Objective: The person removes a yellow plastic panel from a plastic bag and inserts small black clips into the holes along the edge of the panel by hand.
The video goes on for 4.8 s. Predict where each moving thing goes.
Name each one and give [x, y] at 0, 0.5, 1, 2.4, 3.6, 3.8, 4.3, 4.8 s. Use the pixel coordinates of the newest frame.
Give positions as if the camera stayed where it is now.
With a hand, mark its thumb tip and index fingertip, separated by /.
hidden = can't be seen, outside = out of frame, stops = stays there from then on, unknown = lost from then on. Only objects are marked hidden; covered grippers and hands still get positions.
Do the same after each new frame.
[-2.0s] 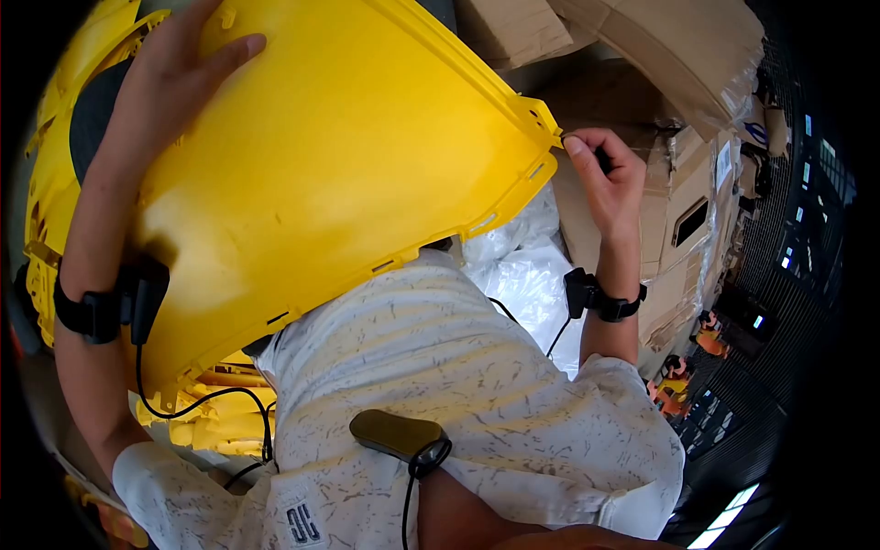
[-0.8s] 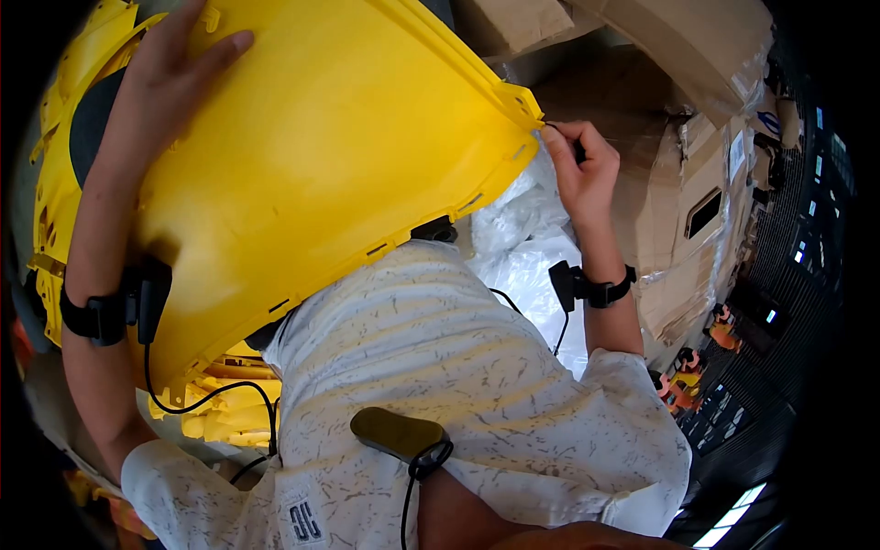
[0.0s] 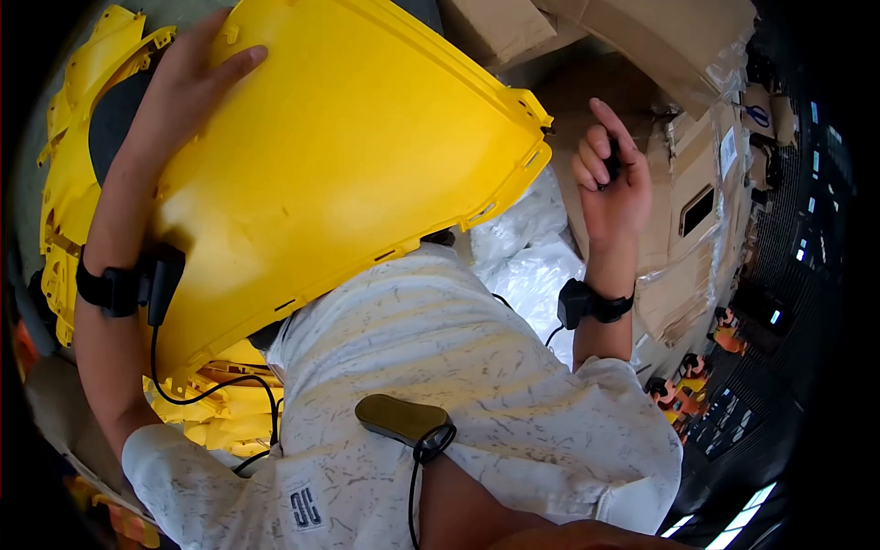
yellow plastic panel: [337, 165] [308, 174] [289, 193] [290, 196] [288, 195] [291, 189] [285, 185] [278, 177]
small black clip: hidden hidden outside outside [299, 12] outside outside outside
handful of small black clips: [613, 158] outside outside outside outside outside outside outside
left hand: [257, 47]/[227, 16] [268, 47]/[252, 13] [263, 53]/[251, 26] [265, 56]/[253, 35] [268, 54]/[261, 25] [264, 48]/[259, 19] outside outside
right hand: [624, 127]/[595, 99] outside outside outside outside outside outside outside

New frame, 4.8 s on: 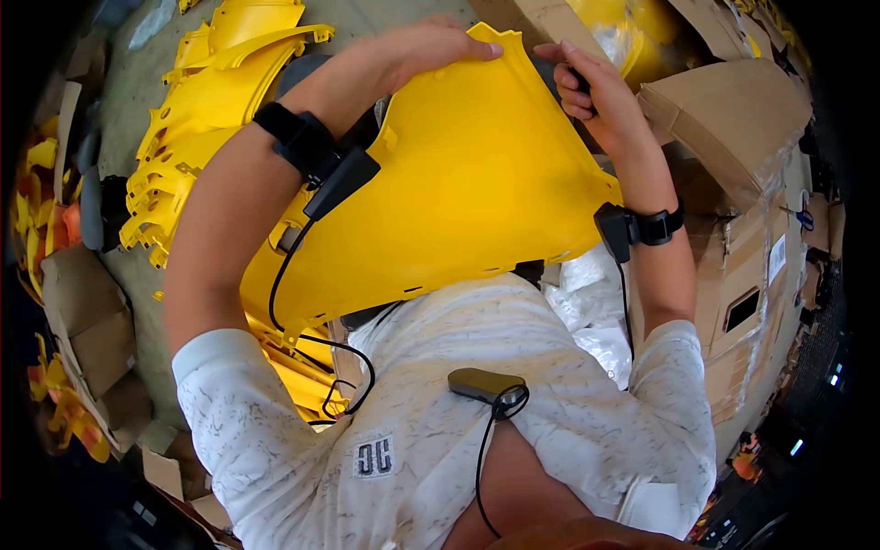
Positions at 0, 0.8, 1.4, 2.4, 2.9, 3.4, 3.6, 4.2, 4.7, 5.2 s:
yellow plastic panel: [447, 186] [448, 193] [449, 164] [485, 153] stops
small black clip: [487, 49] [492, 52] hidden [435, 24] [435, 24] [435, 24] [435, 24] [435, 24] [435, 24] hidden
small black clip: hidden hidden [572, 146] [521, 147] [521, 157] [526, 156] [530, 152] [540, 172] [527, 147] [509, 163]
handful of small black clips: [580, 81] [593, 142] [595, 177] [578, 169] [582, 169] [575, 169] [578, 170] [578, 172] [578, 174] [560, 140]
left hand: [508, 50]/[482, 56] [484, 65]/[457, 76] [435, 19]/outside [507, 159]/[533, 105] [510, 164]/[536, 123] [513, 167]/[544, 122] [509, 162]/[538, 113] [508, 174]/[535, 131] [510, 145]/[505, 112] [523, 155]/[529, 120]
right hand: [565, 47]/[540, 51] [604, 125]/[576, 108] [583, 145]/[556, 115] [548, 151]/[522, 112] [544, 153]/[526, 131] [541, 156]/[520, 150] [548, 155]/[525, 147] [558, 163]/[524, 168] [531, 162]/[533, 122] [555, 151]/[539, 124]

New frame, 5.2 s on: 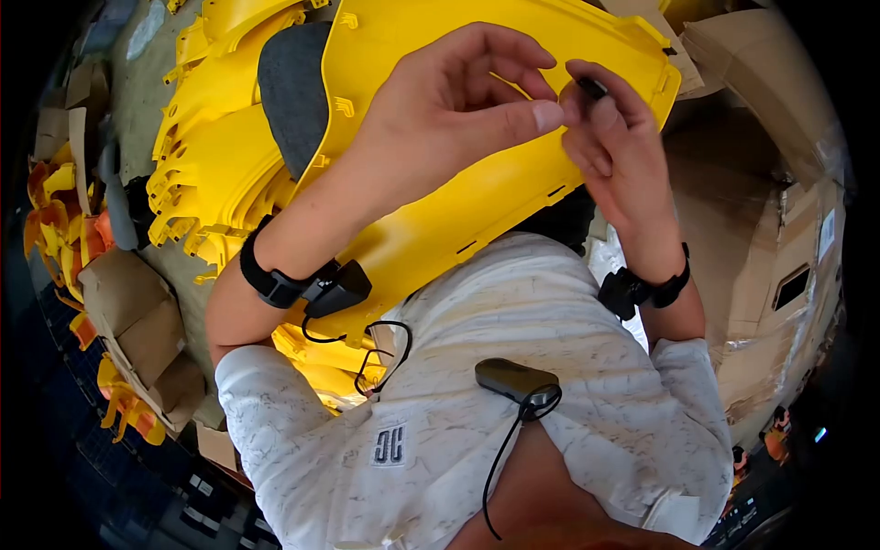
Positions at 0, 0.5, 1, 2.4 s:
yellow plastic panel: [461, 186] [461, 186] [461, 186] [446, 149]
small black clip: [527, 122] [507, 145] [441, 213] hidden
handful of small black clips: [593, 89] [615, 135] [627, 96] [682, 126]
left hand: [542, 112]/[547, 65] [519, 79]/[550, 106] [512, 154]/[516, 148] [368, 152]/[319, 152]
right hand: [587, 104]/[563, 70] [555, 120]/[548, 86] [631, 103]/[619, 74] [691, 132]/[680, 115]

